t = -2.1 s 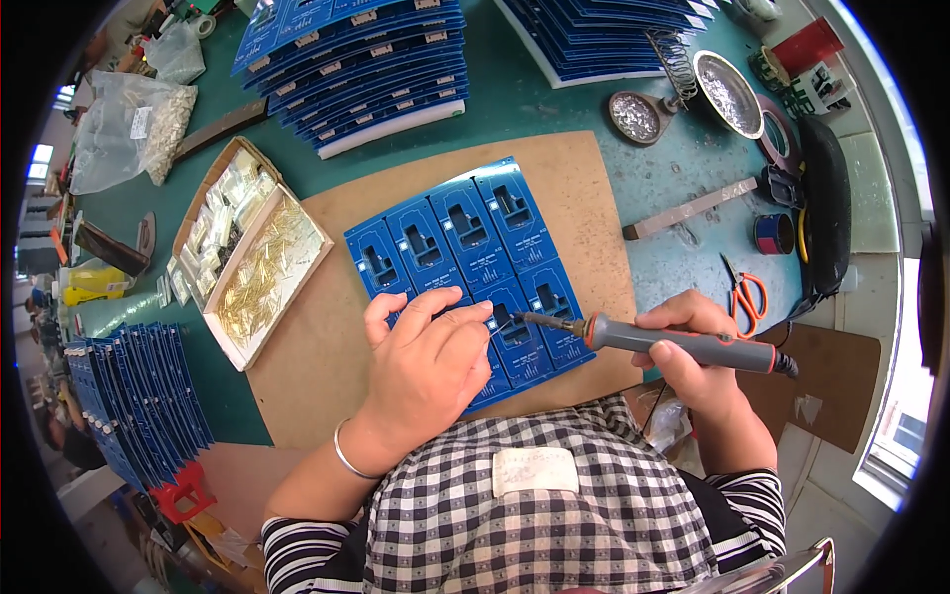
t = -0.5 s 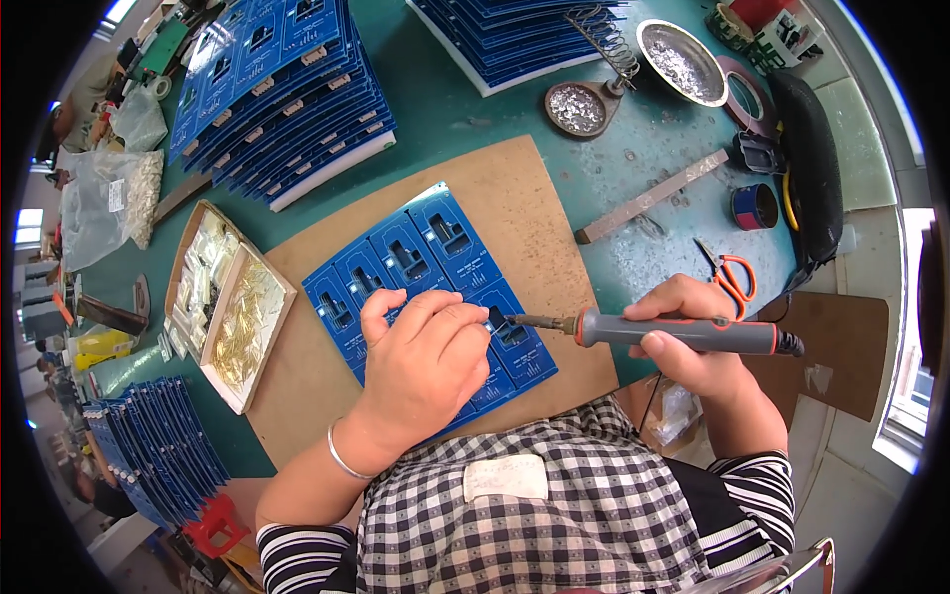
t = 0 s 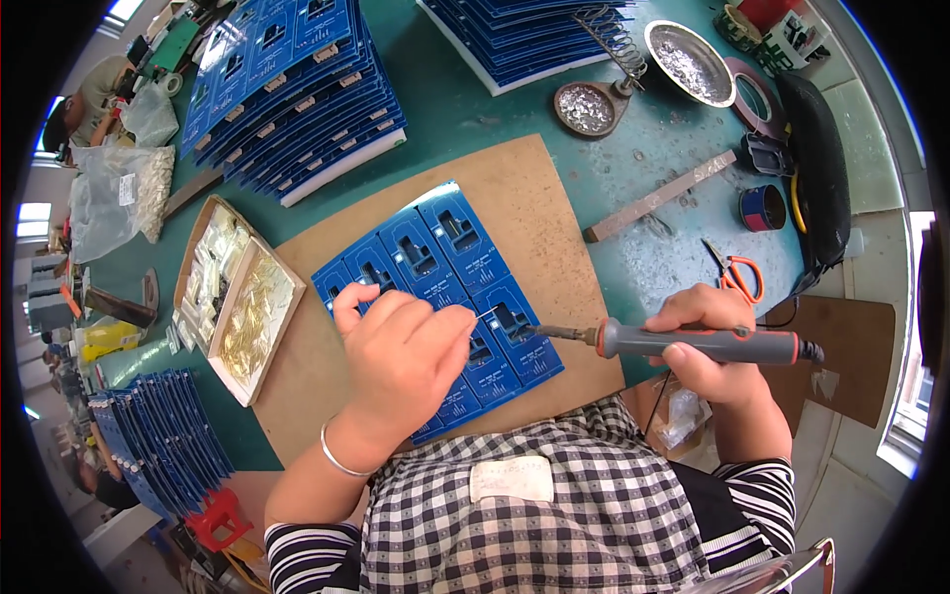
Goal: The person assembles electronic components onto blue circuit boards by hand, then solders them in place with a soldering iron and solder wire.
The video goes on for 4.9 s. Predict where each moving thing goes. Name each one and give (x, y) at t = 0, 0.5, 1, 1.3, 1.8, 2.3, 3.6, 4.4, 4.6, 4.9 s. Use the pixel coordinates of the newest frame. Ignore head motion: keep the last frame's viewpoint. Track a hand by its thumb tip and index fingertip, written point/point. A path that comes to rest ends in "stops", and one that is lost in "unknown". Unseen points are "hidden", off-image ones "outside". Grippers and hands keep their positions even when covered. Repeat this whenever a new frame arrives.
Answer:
grey and orange soldering iron: (671, 343) (653, 376) (647, 352) (652, 341) (666, 383) (646, 389) (591, 423) (600, 429) (582, 435) (548, 437)
thin solder wire: (484, 315) (489, 328) (502, 321) (505, 320) (505, 341) (512, 339) (463, 357) (451, 354) (426, 361) (428, 373)
left hand: (456, 332)/(459, 329) (467, 336)/(467, 336) (478, 328)/(478, 329) (486, 327)/(484, 328) (484, 344)/(483, 344) (492, 341)/(492, 342) (446, 360)/(442, 360) (432, 361)/(427, 361) (415, 368)/(409, 363) (411, 377)/(406, 380)
right hand: (658, 356)/(652, 324) (653, 392)/(634, 376) (650, 375)/(625, 358) (655, 367)/(630, 351) (667, 401)/(650, 387) (646, 405)/(630, 384) (601, 433)/(580, 422) (610, 444)/(589, 426) (597, 455)/(577, 434) (571, 456)/(547, 433)

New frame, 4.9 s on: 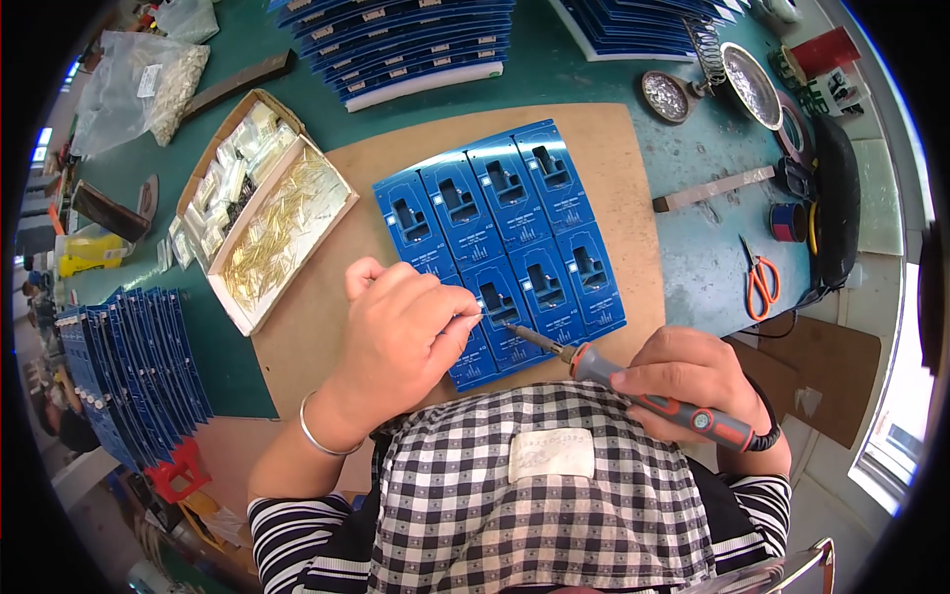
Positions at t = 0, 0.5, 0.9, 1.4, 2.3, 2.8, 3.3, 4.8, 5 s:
grey and orange soldering iron: (629, 383) (620, 387) (617, 399) (565, 410) (680, 343) (718, 207) (721, 233) stops
thin solder wire: (490, 312) (498, 326) (442, 311) (451, 337) (345, 396) hidden hidden hidden hidden
blue circuit board panel: (505, 251) (505, 251) (505, 251) (505, 251) (505, 251) (505, 251) (507, 244) (528, 299) (529, 302)
left hand: (467, 315)/(465, 316) (480, 325)/(481, 324) (426, 317)/(421, 316) (430, 339)/(426, 340) (332, 320)/(334, 311) (453, 378)/(435, 333) (462, 349)/(439, 297) (464, 410)/(451, 354) (465, 411)/(448, 355)
right hand: (631, 412)/(620, 383) (629, 411)/(611, 387) (624, 425)/(610, 395) (590, 422)/(565, 399) (699, 357)/(700, 318) (738, 245)/(715, 212) (587, 302)/(580, 235) (509, 196)/(517, 178) (534, 225)/(531, 171)

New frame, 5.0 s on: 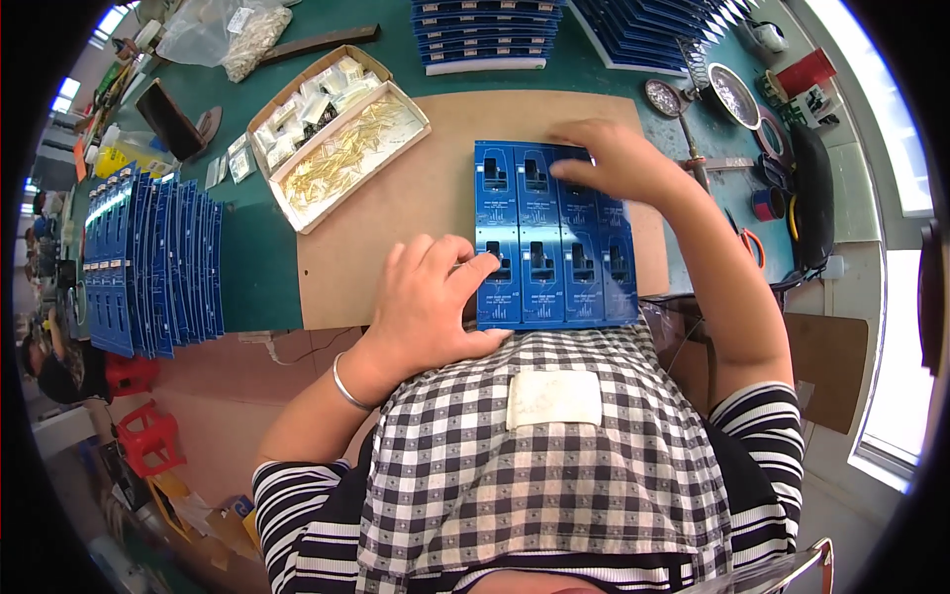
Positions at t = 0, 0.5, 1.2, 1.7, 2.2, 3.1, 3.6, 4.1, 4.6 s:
blue circuit board panel: (557, 229) (546, 228) (552, 196) (556, 150) (611, 66) outside outside outside outside
blue circuit board panel: (108, 258) (108, 258) (108, 258) (108, 258) (108, 258) (108, 258) (108, 258) (108, 258) (99, 314)
left hand: (493, 331)/(487, 266) (491, 325)/(485, 263) (493, 311)/(484, 245) (516, 298)/(491, 168) (511, 199)/(518, 177) outside outside outside (142, 183)/(118, 178)
right hand: (560, 176)/(558, 139) (614, 316)/(591, 245) (616, 297)/(600, 258) (574, 240)/(561, 187) (700, 169)/(678, 117) outside outside outside (581, 8)/(562, 5)

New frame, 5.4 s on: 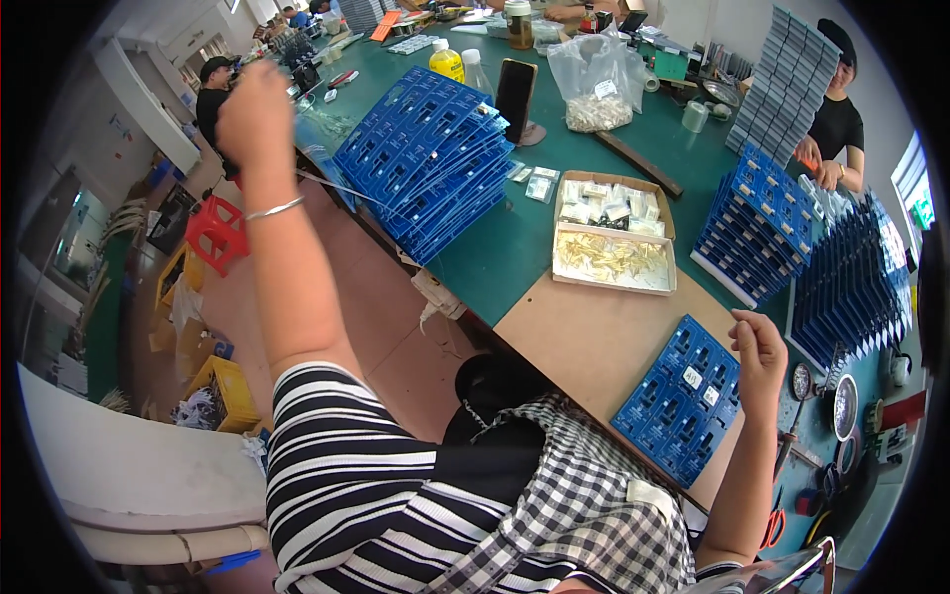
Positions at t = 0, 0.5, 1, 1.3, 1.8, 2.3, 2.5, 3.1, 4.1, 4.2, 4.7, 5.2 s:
blue circuit board panel: (330, 172) (282, 195) (698, 271) (687, 378) (702, 358) (713, 327) (703, 341) (703, 349) stops
left hand: (274, 77)/(271, 73) (132, 286)/(119, 248) (515, 296)/(525, 248) (497, 357)/(514, 343) (652, 350)/(649, 362) (660, 320)/(659, 320) (653, 333)/(663, 328) (650, 345)/(663, 329) (644, 354)/(656, 328) stops
right hand: (739, 324)/(732, 314) (567, 365)/(557, 345) (745, 392)/(749, 357) (786, 369)/(772, 356) (785, 414)/(781, 380) (733, 355)/(747, 336) (719, 373)/(736, 356) (712, 387)/(734, 370) (708, 396)/(731, 380) (705, 403)/(728, 385) (702, 416)/(720, 398) (700, 414)/(719, 394)

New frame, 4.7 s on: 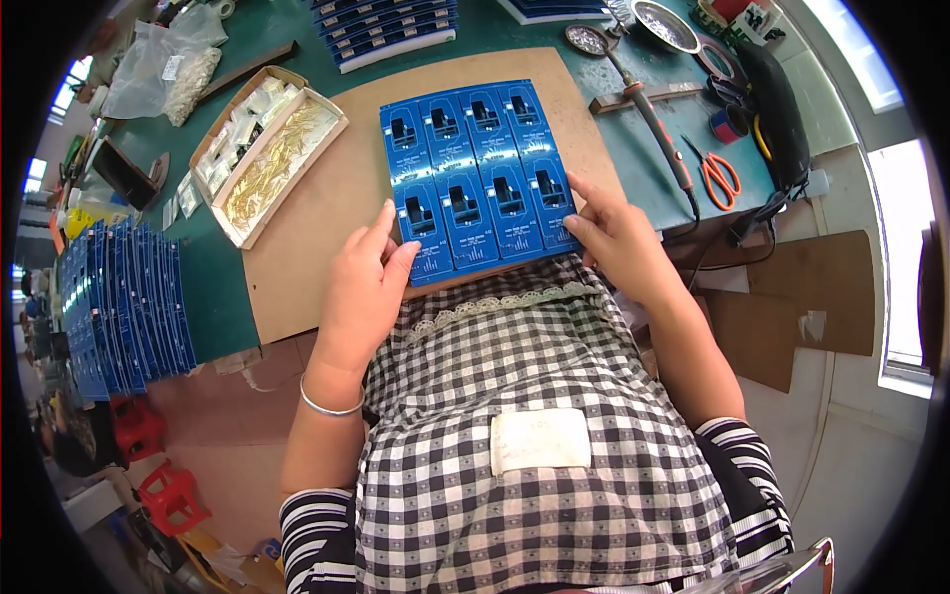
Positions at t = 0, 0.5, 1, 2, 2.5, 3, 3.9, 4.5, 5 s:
blue circuit board panel: (478, 175) (467, 173) (478, 173) (458, 184) (433, 177) stops
left hand: (412, 247)/(392, 206) (412, 254)/(388, 205) (431, 252)/(402, 203) (404, 256)/(362, 196) (428, 266)/(390, 171) (445, 318)/(450, 269) (269, 265)/(254, 260) (231, 233)/(226, 229) (238, 206)/(236, 198)
right hand: (567, 225)/(570, 182) (562, 225)/(563, 179) (574, 226)/(572, 183) (531, 163)/(540, 97) (471, 228)/(449, 168) (445, 254)/(454, 235) (564, 159)/(575, 164) (597, 173)/(604, 182) (588, 188)/(597, 188)

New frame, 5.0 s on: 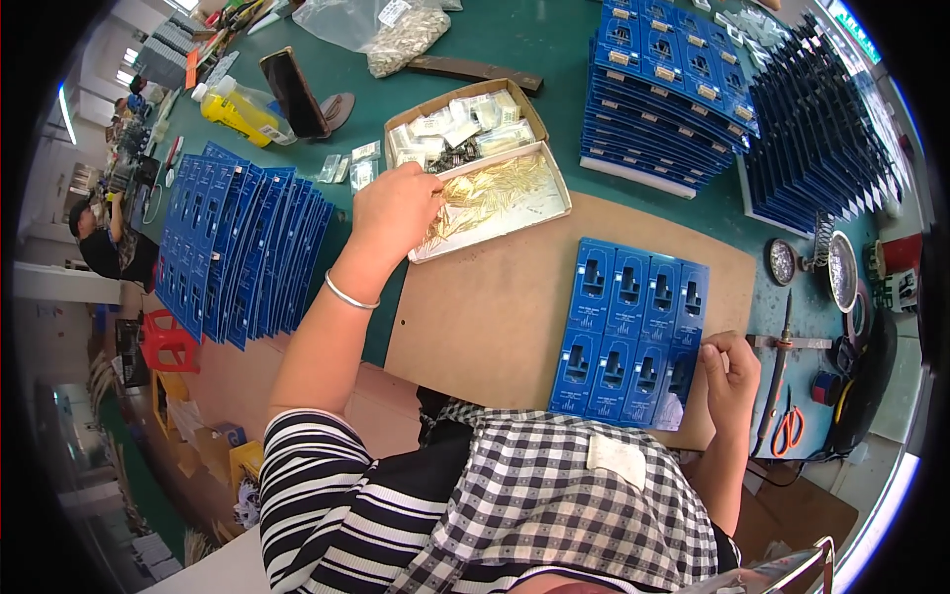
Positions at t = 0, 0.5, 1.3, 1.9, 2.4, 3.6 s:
small electronic components with gold leads: hidden (436, 202) (595, 330) (597, 324) (595, 317) (578, 296)
left hand: (440, 203)/(437, 191) (431, 202)/(429, 203) (584, 335)/(587, 334) (588, 326)/(587, 324) (583, 317)/(582, 314) (573, 302)/(569, 298)
right hand: (703, 347)/(708, 348) (700, 341)/(704, 340) (611, 340)/(611, 326) (603, 328)/(608, 324) (609, 323)/(613, 320) (614, 282)/(623, 284)

